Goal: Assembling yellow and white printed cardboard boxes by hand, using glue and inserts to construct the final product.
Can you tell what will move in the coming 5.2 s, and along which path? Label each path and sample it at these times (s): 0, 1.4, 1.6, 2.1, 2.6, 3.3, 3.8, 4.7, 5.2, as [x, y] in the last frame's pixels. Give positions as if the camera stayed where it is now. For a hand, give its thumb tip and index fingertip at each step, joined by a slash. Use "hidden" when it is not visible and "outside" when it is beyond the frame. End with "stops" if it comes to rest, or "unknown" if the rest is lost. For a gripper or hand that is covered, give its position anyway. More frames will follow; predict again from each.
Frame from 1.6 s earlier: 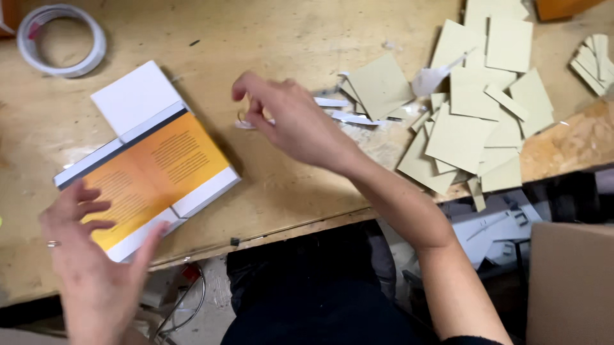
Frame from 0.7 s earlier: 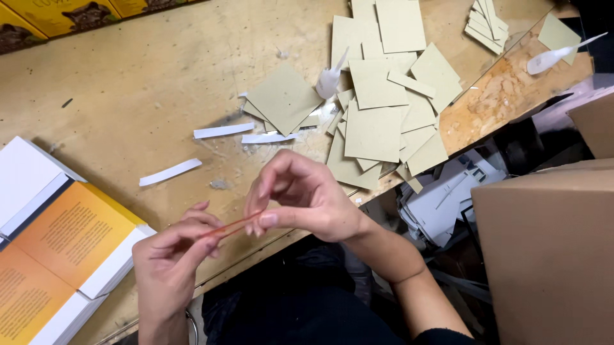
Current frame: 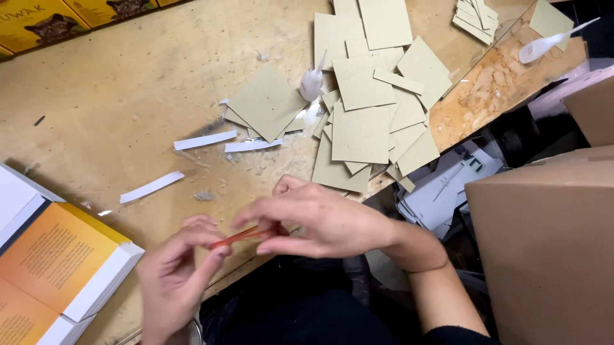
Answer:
yellow printed coffee box: [43, 268] [43, 268] [43, 268] [43, 268] [43, 268] [31, 297] [144, 249] [226, 177] [178, 203]
white backing paper strip: [204, 140] [204, 140] [204, 140] [204, 140] [204, 140] [262, 209] [304, 260] hidden hidden
white backing paper strip: [252, 146] [252, 146] [252, 146] [252, 146] [252, 146] [269, 139] [333, 259] hidden hidden

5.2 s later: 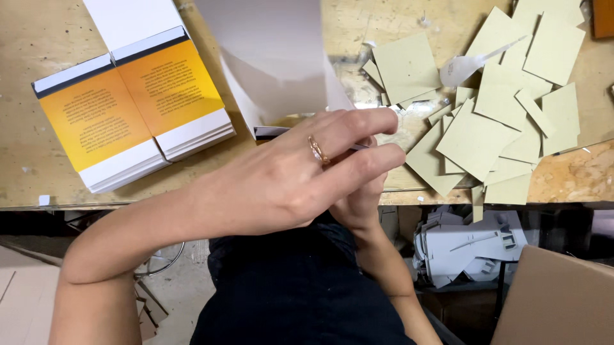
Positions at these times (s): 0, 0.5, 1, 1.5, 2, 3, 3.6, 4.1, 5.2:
yellow printed coffee box: [288, 110] [229, 113] [214, 123] [302, 99] [343, 118] [359, 156] [335, 120] [337, 112] [337, 102]
left hand: [369, 162]/[397, 149] [381, 171]/[368, 164] [368, 188]/[367, 187] [356, 183]/[346, 143] [307, 154]/[314, 151] [304, 215]/[322, 166] [312, 159]/[328, 158] [311, 155]/[334, 146] [340, 161]/[290, 91]
right hand: [348, 143]/[367, 122] [363, 179]/[349, 184] [373, 202]/[364, 205] [309, 215]/[321, 210] [352, 178]/[347, 173] [375, 116]/[368, 131] [348, 180]/[347, 180] [374, 156]/[365, 152] [332, 167]/[337, 151]

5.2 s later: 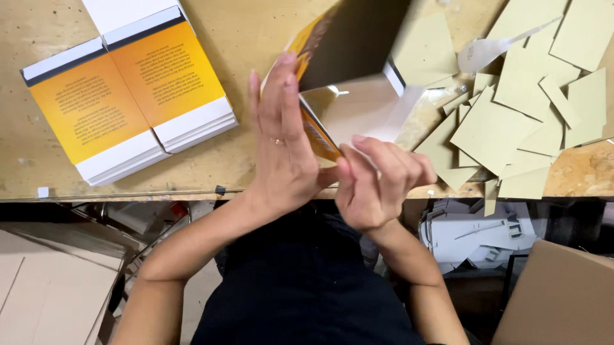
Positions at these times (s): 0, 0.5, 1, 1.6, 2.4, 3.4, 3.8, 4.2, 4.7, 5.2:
yellow printed coffee box: [345, 91] [360, 100] [340, 86] [336, 82] [282, 102] [340, 183] [334, 181] [339, 175] [340, 179] [335, 177]
white tape liner strip: hidden hidden hidden [347, 148] [405, 160] hidden hidden hidden hidden hidden
white tape liner strip: hidden hidden hidden hidden hidden hidden hidden [393, 190] [386, 203] [379, 206]
white tape liner strip: hidden hidden hidden hidden hidden [320, 203] [314, 213] [319, 212] hidden hidden
left hand: [350, 159]/[297, 83] [344, 136]/[353, 132] [334, 112]/[344, 116] [333, 99]/[340, 111] [281, 180]/[229, 32] [302, 197]/[365, 114] [285, 204]/[353, 107] [294, 206]/[352, 96] [285, 225]/[348, 100] [279, 229]/[335, 93]
right hand: [342, 165]/[347, 147] [342, 178]/[349, 167] [355, 162]/[376, 146] [359, 154]/[361, 152] [445, 187]/[439, 171] [355, 294]/[368, 269] [369, 268]/[377, 250] [367, 262]/[363, 241] [367, 273]/[361, 254] [363, 250]/[355, 260]

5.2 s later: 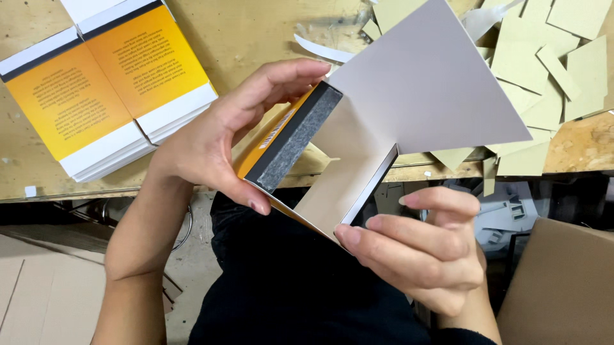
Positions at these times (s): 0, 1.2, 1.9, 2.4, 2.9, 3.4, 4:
yellow printed coffee box: [321, 158] [318, 166] [310, 145] [315, 147] [314, 141] [314, 134] [325, 138]
white tape liner strip: [368, 187] [391, 228] hidden hidden hidden hidden hidden
white tape liner strip: hidden hidden hidden hidden hidden [312, 182] [337, 187]
left hand: [264, 214]/[318, 69] [253, 231]/[303, 73] [274, 222]/[250, 137] [292, 226]/[267, 144] [280, 196]/[268, 141] [277, 181]/[268, 137] [310, 200]/[311, 178]
right hand: [353, 233]/[346, 243] [410, 237]/[436, 227] [350, 203]/[376, 151] [344, 211]/[364, 154] [356, 190]/[365, 155] [350, 180]/[366, 151] [363, 183]/[375, 153]

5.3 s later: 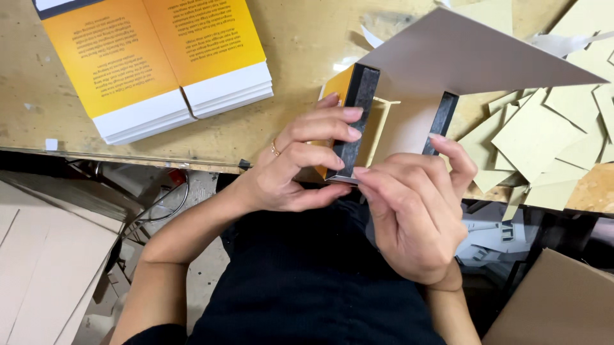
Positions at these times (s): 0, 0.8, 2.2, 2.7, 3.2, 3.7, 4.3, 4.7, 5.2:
yellow printed coffee box: [393, 129] [389, 133] [387, 131] [386, 129] [387, 130] [389, 130] [383, 98] [371, 82] [367, 82]
white tape liner strip: [343, 179] [364, 176] [376, 179] [376, 175] [376, 175] [374, 175] [396, 162] [390, 146] [392, 147]
left hand: [351, 190]/[342, 163] [335, 190]/[340, 152] [345, 172]/[345, 106] [344, 164]/[345, 107] [362, 169]/[352, 103] [367, 190]/[344, 68] [381, 146]/[373, 78] [344, 124]/[374, 80] [344, 127]/[360, 69]
right hand: [366, 177]/[357, 175] [348, 180]/[349, 169] [408, 187]/[452, 113] [407, 182]/[452, 112] [408, 181]/[453, 114] [415, 177]/[451, 110] [385, 193]/[380, 191] [380, 186]/[376, 184] [379, 176]/[380, 180]

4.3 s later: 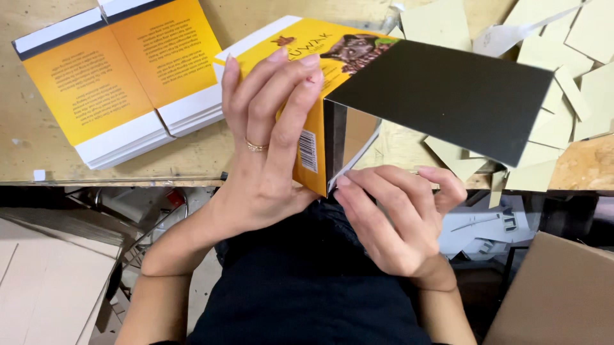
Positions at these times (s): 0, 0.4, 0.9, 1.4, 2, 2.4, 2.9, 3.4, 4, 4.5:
yellow printed coffee box: [331, 101] [315, 87] [312, 88] [309, 83] [327, 125] [327, 128] [334, 136] [325, 141] [318, 138] [317, 137]
white tape liner strip: [353, 158] [343, 144] [344, 144] [345, 140] hidden hidden hidden hidden hidden hidden
left hand: [338, 145]/[314, 83] [299, 128]/[315, 85] [303, 131]/[301, 77] [294, 126]/[303, 76] [320, 211]/[270, 72] [297, 213]/[275, 71] [301, 210]/[285, 101] [305, 209]/[285, 109] [303, 211]/[282, 107] [297, 213]/[281, 107]
right hand: [346, 188]/[342, 187] [337, 182]/[337, 181] [335, 172]/[338, 177] [334, 174]/[336, 182] [478, 235]/[461, 209] [374, 210]/[412, 67] [358, 196]/[375, 89] [386, 200]/[360, 121] [367, 185]/[344, 134] [362, 183]/[340, 136]

